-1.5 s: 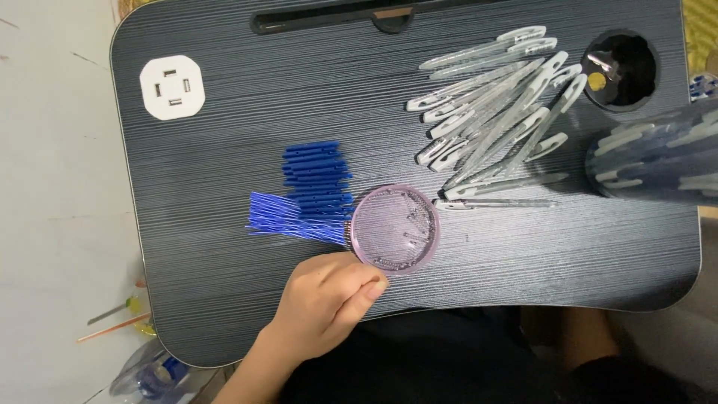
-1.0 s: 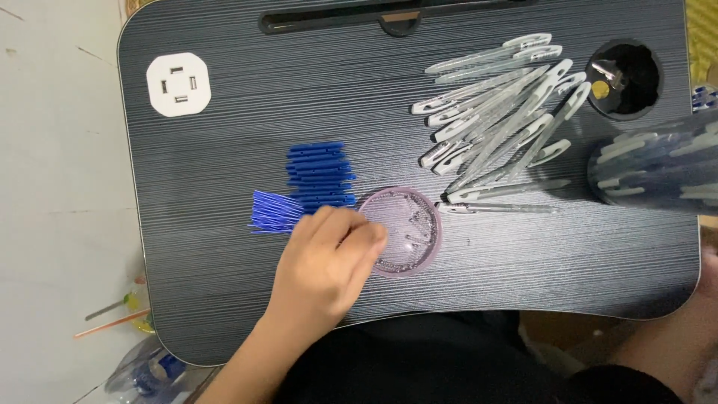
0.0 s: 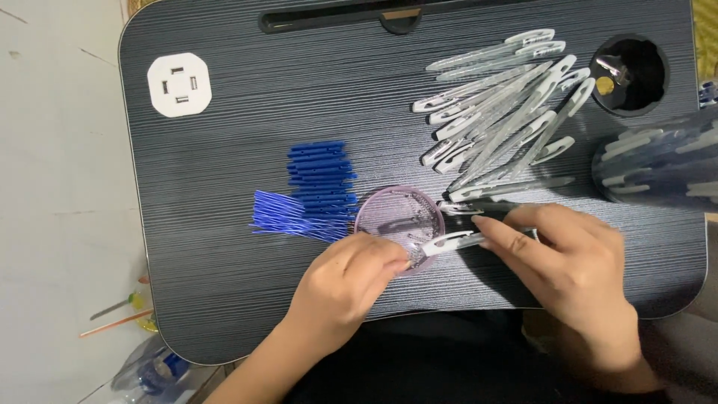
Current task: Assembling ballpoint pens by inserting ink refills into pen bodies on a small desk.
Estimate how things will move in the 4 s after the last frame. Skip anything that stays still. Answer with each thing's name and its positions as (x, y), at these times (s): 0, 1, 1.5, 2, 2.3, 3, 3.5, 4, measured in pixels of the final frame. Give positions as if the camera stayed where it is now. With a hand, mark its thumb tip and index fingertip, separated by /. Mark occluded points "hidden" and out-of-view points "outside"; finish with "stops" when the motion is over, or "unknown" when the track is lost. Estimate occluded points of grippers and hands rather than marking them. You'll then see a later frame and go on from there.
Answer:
clear pen barrel with white clip: (477, 238) (543, 251) (529, 251) (521, 252) (476, 233) (460, 235) (495, 250) (473, 247)
bunch of blue ink refills: (301, 218) (313, 226) (310, 235) (316, 237) stops
thin blue ink refill: hidden hidden hidden hidden (298, 253) (359, 261) (499, 264) hidden
left hand: (404, 265)/(402, 256) (296, 217)/(288, 203) (281, 234)/(272, 223) (270, 231)/(268, 221) (289, 262)/(287, 253) (327, 284)/(336, 263) (331, 247)/(321, 218) (333, 239)/(323, 224)
right hand: (491, 237)/(484, 220) (501, 255)/(505, 241) (489, 252)/(492, 239) (483, 252)/(488, 237) (474, 231)/(473, 214) (462, 225)/(457, 217) (476, 248)/(478, 232) (468, 247)/(468, 228)

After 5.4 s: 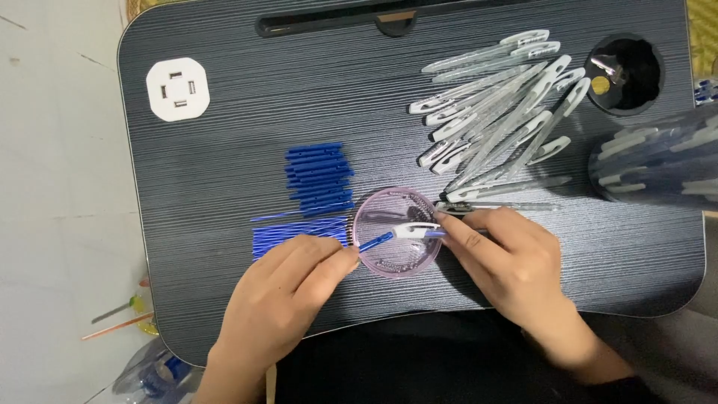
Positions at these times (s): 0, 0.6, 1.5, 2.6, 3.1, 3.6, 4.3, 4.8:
clear pen barrel with white clip: (447, 233) (448, 237) (434, 275) (567, 288) hidden hidden hidden hidden
clear pen barrel with white clip: (498, 206) (498, 206) (498, 206) (498, 206) (498, 206) (498, 206) (498, 226) (475, 241)
dark blue pen plunger: (374, 242) (377, 250) (381, 285) (454, 306) hidden hidden hidden hidden
left hand: (348, 273)/(351, 255) (347, 270)/(348, 258) (383, 303)/(367, 285) (381, 299)/(383, 269) (378, 298)/(382, 275) (377, 282)/(378, 269) (402, 250)/(411, 233) (421, 267)/(417, 243)
right hand: (448, 234)/(442, 214) (445, 241)/(440, 223) (435, 288)/(423, 263) (626, 283)/(642, 269) unknown

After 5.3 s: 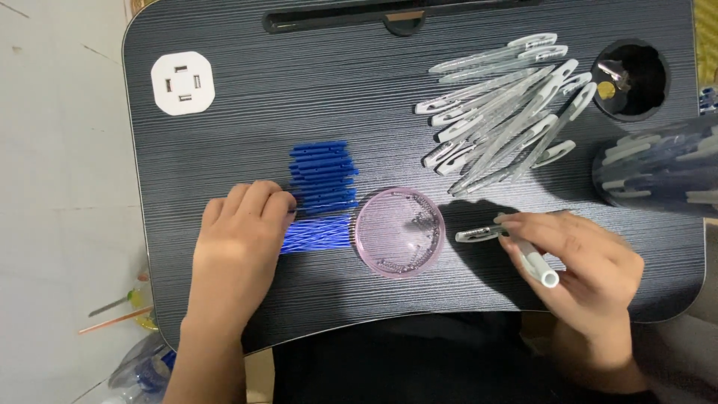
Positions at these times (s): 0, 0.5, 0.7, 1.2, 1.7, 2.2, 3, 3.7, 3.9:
clear pen barrel with white clip: (527, 254) (486, 229) (473, 226) (494, 240) (493, 241) (462, 239) (448, 265) (446, 277) (442, 279)
thin blue ink refill: (301, 212) (316, 222) (359, 232) (513, 268) hidden hidden hidden hidden hidden
dark blue pen plunger: hidden hidden hidden (331, 211) (337, 211) (367, 232) (390, 270) (400, 283) (393, 284)
left hand: (289, 219)/(288, 200) (297, 241)/(297, 227) (323, 256)/(324, 235) (355, 255)/(310, 188) (319, 223)/(319, 203) (349, 251)/(350, 231) (369, 282)/(377, 270) (392, 297)/(382, 284) (395, 297)/(379, 282)
right hand: (500, 243)/(514, 229) (495, 224)/(495, 213) (476, 218)/(474, 209) (480, 232)/(485, 211) (476, 234)/(485, 215) (462, 241)/(455, 220) (459, 279)/(434, 249) (446, 284)/(438, 259) (450, 273)/(440, 260)

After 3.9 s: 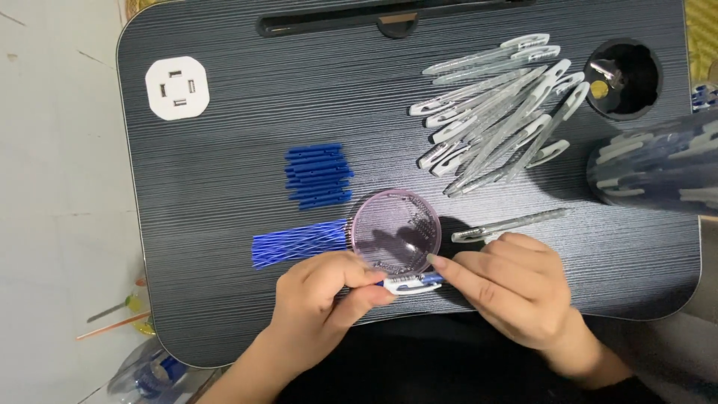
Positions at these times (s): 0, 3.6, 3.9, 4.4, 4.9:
clear pen barrel with white clip: (509, 224) (434, 232) (436, 233) (424, 245) (466, 277)
right hand: (447, 273)/(436, 260) (396, 249)/(359, 220) (396, 256)/(376, 236) (414, 272)/(395, 253) (425, 292)/(438, 267)

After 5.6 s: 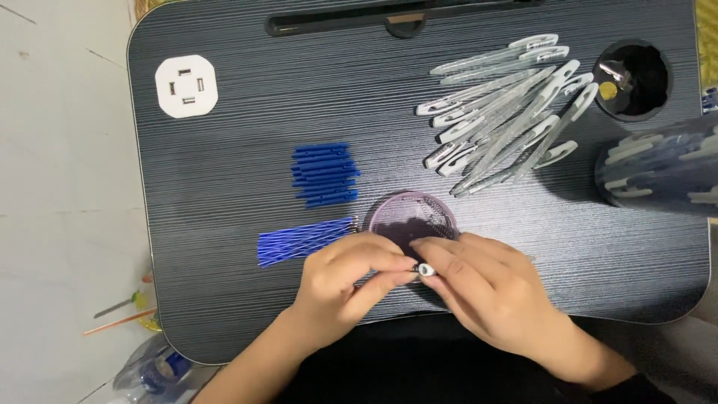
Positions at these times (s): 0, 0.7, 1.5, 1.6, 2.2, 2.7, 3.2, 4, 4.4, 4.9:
clear pen barrel with white clip: (435, 269) (521, 250) (448, 266) (438, 268) (465, 265) (464, 263) (458, 268) (460, 266) (451, 246) (467, 246)
thin blue ink refill: hidden hidden (381, 269) (391, 266) (398, 271) (402, 272) hidden hidden hidden hidden
dark blue pen plunger: hidden hidden hidden hidden hidden hidden hidden (337, 211) (354, 222) (393, 248)
left hand: (409, 279)/(407, 268) (334, 240)/(321, 218) (378, 276)/(370, 266) (384, 275)/(375, 265) (373, 288)/(387, 271) (378, 282)/(390, 268) (410, 302)/(410, 269) (322, 219)/(316, 206) (347, 235)/(340, 225) (362, 268)/(375, 247)
right hand: (425, 276)/(421, 245) (509, 263)/(504, 239) (442, 275)/(432, 244) (429, 275)/(421, 249) (430, 284)/(410, 253) (426, 277)/(409, 254) (418, 284)/(411, 257) (444, 273)/(450, 251) (448, 255)/(436, 222) (436, 253)/(436, 232)

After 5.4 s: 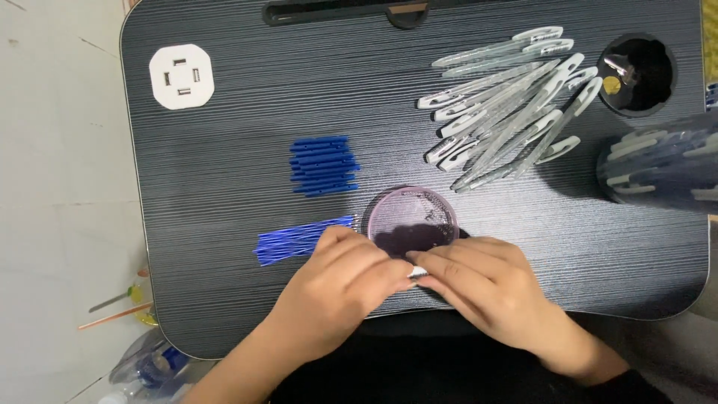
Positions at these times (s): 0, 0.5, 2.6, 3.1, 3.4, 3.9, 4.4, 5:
clear pen barrel with white clip: (530, 163) (530, 163) (530, 163) (533, 182) (529, 186) (550, 238) (537, 237) (534, 234)
clear pen barrel with white clip: (564, 122) (564, 122) (564, 122) (545, 151) (550, 151) (560, 161) stops
clear pen barrel with white clip: (512, 149) (512, 149) (512, 149) (519, 168) (512, 181) stops
clear pen barrel with white clip: (518, 120) (518, 120) (518, 120) (508, 169) (498, 175) stops
left hand: (413, 286)/(406, 272) (403, 270)/(403, 260) (386, 267)/(387, 242) (386, 267)/(388, 242) (388, 264)/(389, 245) (399, 253)/(430, 223) (405, 253)/(410, 242) (411, 250)/(408, 248)
right hand: (420, 286)/(417, 258) (423, 267)/(418, 252) (642, 190)/(646, 174) (531, 245)/(482, 192) (523, 226)/(510, 207) (523, 248)/(527, 232) (564, 242)/(581, 223) (576, 229)/(583, 217)

